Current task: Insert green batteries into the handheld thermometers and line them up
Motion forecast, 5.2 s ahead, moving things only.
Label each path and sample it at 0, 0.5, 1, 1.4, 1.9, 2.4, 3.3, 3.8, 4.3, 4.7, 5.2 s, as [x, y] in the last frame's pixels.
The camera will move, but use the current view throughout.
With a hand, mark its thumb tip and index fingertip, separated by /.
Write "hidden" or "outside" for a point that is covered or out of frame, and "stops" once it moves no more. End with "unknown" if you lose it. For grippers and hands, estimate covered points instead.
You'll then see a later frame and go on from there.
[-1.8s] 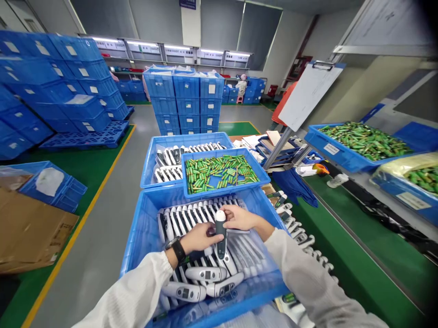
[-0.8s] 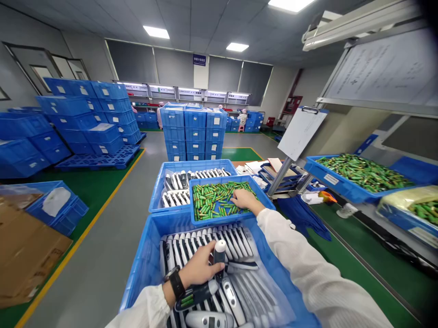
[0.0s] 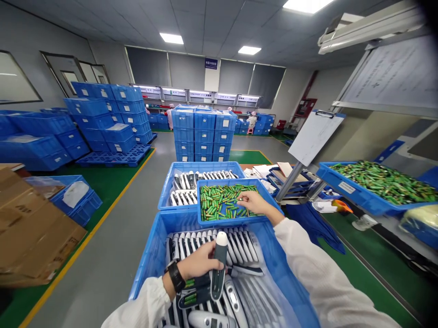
white and dark gray thermometer: [219, 265] [223, 259] [218, 263] [214, 261] [211, 258] [213, 262] [215, 263] [220, 266] [221, 260] [215, 258] [215, 255]
green battery: [240, 200] [234, 252] [231, 263] [222, 267] [216, 266] [217, 268] [219, 278] [225, 280] [227, 270] [220, 266] [219, 266]
left hand: [224, 269]/[223, 256] [233, 257]/[228, 250] [228, 257]/[225, 254] [223, 248]/[217, 250] [220, 247]/[215, 251] [220, 249]/[216, 250] [228, 255]/[224, 253] [222, 248]/[222, 254] [222, 245]/[220, 252] [215, 240]/[213, 249] [217, 238]/[213, 247]
right hand: [238, 204]/[240, 203] [234, 258]/[237, 259] [230, 256]/[234, 263] [225, 275]/[221, 268] [218, 276]/[220, 275] [213, 274]/[220, 284] [226, 262]/[221, 249] [224, 270]/[224, 268] [224, 272]/[220, 264] [224, 283]/[217, 261] [222, 278]/[214, 261]

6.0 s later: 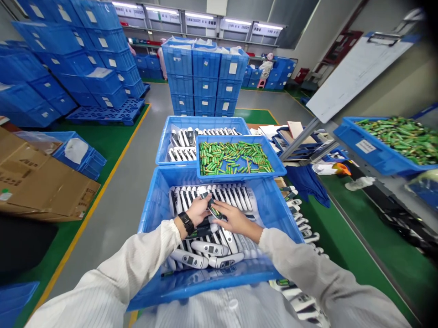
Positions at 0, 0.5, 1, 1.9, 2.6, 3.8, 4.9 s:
white and dark gray thermometer: [211, 207] [194, 212] [188, 208] stops
white and dark gray thermometer: [229, 240] [229, 237] [226, 217] [222, 220] [222, 224] [231, 215] [227, 202]
green battery: [215, 212] [196, 212] [180, 212] stops
green battery: hidden hidden hidden hidden [250, 169] [238, 219] [231, 213]
left hand: [215, 193]/[211, 199] [194, 214]/[198, 209] unknown
right hand: [217, 218]/[213, 205] [223, 232]/[230, 232] [224, 205]/[225, 203] [244, 154]/[240, 152] [248, 172]/[243, 171] [234, 221]/[232, 210] [238, 215]/[239, 216]

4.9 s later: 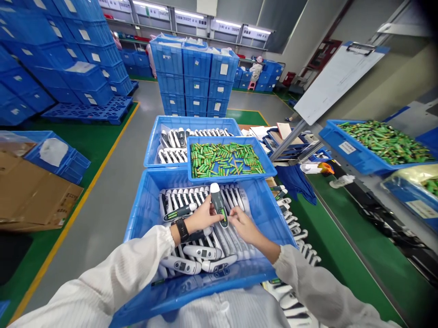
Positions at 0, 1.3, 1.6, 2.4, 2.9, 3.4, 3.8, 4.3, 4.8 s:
white and dark gray thermometer: [219, 205] [223, 212] [222, 217] [207, 204] [196, 212] [199, 210] hidden hidden hidden
white and dark gray thermometer: [219, 264] [219, 264] [219, 264] [219, 264] [218, 265] [220, 259] [232, 204] [217, 224] [205, 231]
green battery: [224, 215] [225, 225] [224, 230] hidden hidden hidden hidden hidden hidden
left hand: [225, 219]/[220, 198] [229, 223]/[223, 208] [229, 227]/[222, 212] [207, 213]/[211, 198] [194, 216]/[201, 205] [201, 206]/[199, 201] [216, 197]/[214, 211] [225, 217]/[221, 215] [204, 247]/[205, 228]
right hand: [230, 217]/[231, 218] [231, 219]/[223, 218] [232, 225]/[219, 226] [231, 223]/[228, 215] [230, 262]/[226, 255] [231, 259]/[231, 253] [237, 211]/[232, 206] [241, 198]/[237, 194] [228, 250]/[229, 242]

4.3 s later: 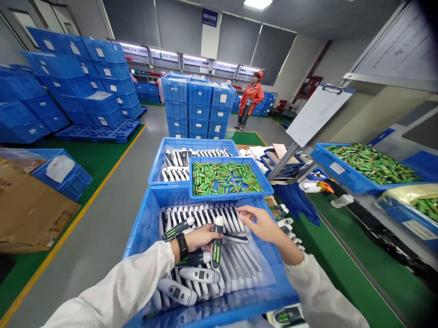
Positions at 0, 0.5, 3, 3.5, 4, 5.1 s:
white and dark gray thermometer: [217, 242] [204, 252] hidden hidden hidden hidden
white and dark gray thermometer: [199, 275] [199, 275] [200, 228] [199, 230] [203, 228] [214, 226]
left hand: [225, 235]/[221, 233] [203, 270]/[204, 249] [193, 234]/[200, 224] [193, 234]/[203, 223] [200, 234]/[206, 228] [218, 230]/[218, 216]
right hand: [240, 215]/[236, 211] [228, 274]/[230, 265] [156, 312]/[146, 320] unknown

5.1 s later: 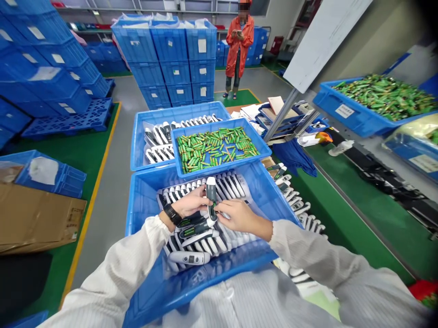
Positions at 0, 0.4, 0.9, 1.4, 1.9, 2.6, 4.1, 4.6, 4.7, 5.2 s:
white and dark gray thermometer: [211, 200] [213, 196] [212, 197] [212, 207] [209, 208] [212, 199] [193, 185] [180, 206] [178, 208] hidden
white and dark gray thermometer: [235, 204] [235, 204] [235, 204] [235, 204] [235, 204] hidden hidden [222, 206] stops
green battery: hidden hidden hidden [226, 145] [223, 146] [219, 203] hidden hidden hidden hidden
left hand: [215, 204]/[214, 190] [217, 204]/[215, 187] [218, 204]/[213, 192] [220, 208]/[216, 200] [220, 203]/[216, 199] [218, 195]/[216, 196] [204, 186]/[201, 187] [190, 195]/[189, 186] [192, 195]/[192, 186] [205, 194]/[204, 189]
right hand: [220, 214]/[215, 212] [217, 210]/[220, 204] [213, 208]/[221, 219] [226, 149]/[226, 148] [222, 149]/[222, 148] [216, 208]/[217, 205] [217, 204]/[215, 189] [228, 212]/[224, 207] [229, 211]/[225, 207] [225, 206]/[223, 205]

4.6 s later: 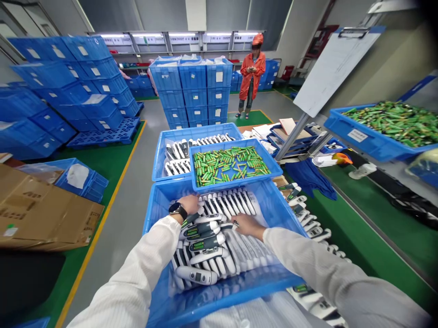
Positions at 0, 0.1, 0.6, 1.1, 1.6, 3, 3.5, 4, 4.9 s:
white and dark gray thermometer: [231, 223] [231, 223] [230, 222] [216, 227] [218, 228] [229, 210] [227, 211] [227, 209] [228, 213]
green battery: hidden hidden hidden hidden [248, 159] [235, 219] [233, 219] [231, 219] [229, 224]
left hand: [201, 208]/[200, 199] [203, 208]/[203, 199] [215, 208]/[215, 204] [222, 221]/[222, 222] [219, 232]/[221, 229] [236, 221]/[231, 211] [236, 219]/[231, 209] [235, 218]/[229, 205] [231, 207]/[231, 208]
right hand: [237, 230]/[233, 224] [238, 229]/[234, 224] [235, 222]/[233, 221] [223, 220]/[222, 221] [247, 158]/[247, 156] [235, 228]/[237, 225] [232, 225]/[234, 234] [246, 194]/[247, 200] [241, 188]/[239, 190]

